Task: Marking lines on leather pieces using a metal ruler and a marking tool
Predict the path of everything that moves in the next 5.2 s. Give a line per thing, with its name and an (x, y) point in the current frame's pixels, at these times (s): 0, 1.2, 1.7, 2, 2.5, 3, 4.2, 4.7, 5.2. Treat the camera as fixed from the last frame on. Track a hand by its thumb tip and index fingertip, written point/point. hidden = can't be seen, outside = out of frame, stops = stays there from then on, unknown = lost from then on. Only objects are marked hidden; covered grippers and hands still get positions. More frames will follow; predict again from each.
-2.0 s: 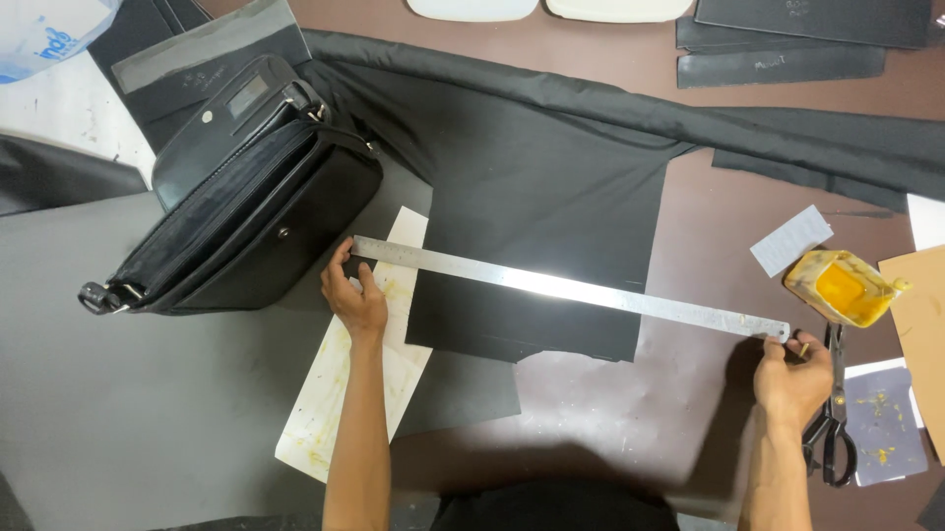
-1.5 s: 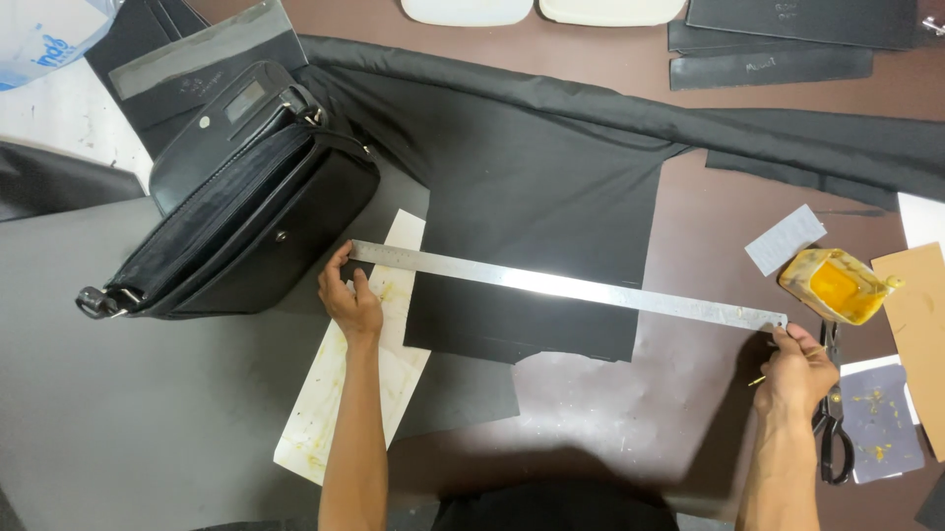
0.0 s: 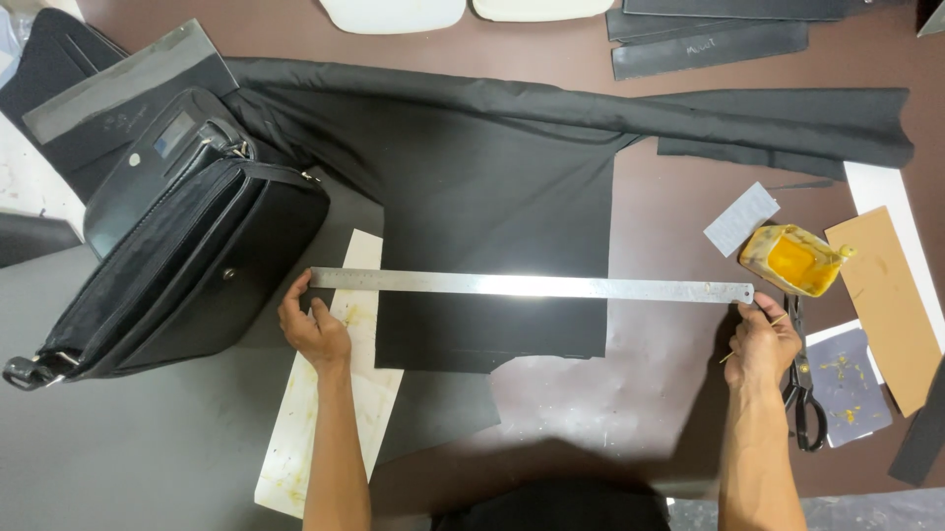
thin yellow marking tool: (729, 355) (729, 355) (730, 355) (618, 325) (387, 264) (384, 263) (525, 269) (604, 276) (620, 277)
left hand: (318, 304)/(306, 276) (319, 303)/(305, 276) (310, 300)/(296, 275) (372, 308)/(365, 284) (519, 340)/(505, 307) (518, 341)/(505, 310) (527, 336)/(514, 292) (531, 331)/(516, 292) (533, 330)/(517, 289)
right hand: (743, 309)/(757, 297) (742, 309)/(756, 299) (755, 312)/(770, 310) (681, 286)/(661, 285) (392, 261)/(384, 259) (389, 258)/(386, 257) (525, 266)/(525, 271) (606, 272)/(602, 276) (582, 274)/(576, 279)

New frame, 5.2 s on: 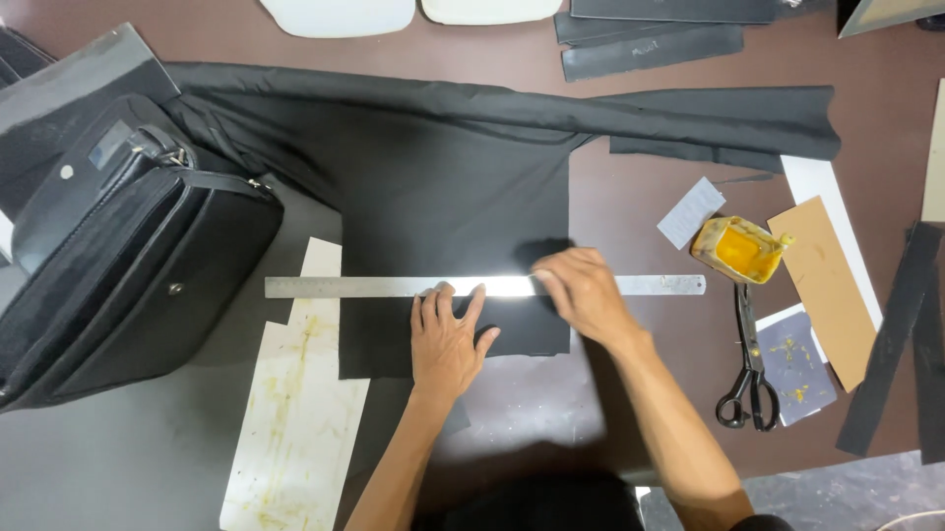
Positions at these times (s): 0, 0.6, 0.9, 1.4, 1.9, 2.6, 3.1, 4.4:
long metal ruler: (487, 286) (489, 286) (485, 288) (490, 285) (493, 281) (536, 364) (637, 310) (667, 232)
thin yellow marking tool: (579, 274) (597, 274) (606, 274) hidden hidden hidden hidden hidden
left hand: (497, 331)/(479, 290) (497, 329)/(478, 289) (498, 330)/(480, 290) (474, 363)/(448, 318) (451, 370)/(412, 334) (449, 384)/(417, 348) (453, 383)/(421, 349) (438, 372)/(405, 342)
right hand: (540, 271)/(535, 277) (530, 271)/(525, 276) (621, 269)/(609, 277) (576, 305)/(572, 277) (573, 298)/(569, 276) (607, 415)/(614, 413) (680, 435)/(703, 450) (718, 329)/(721, 302)

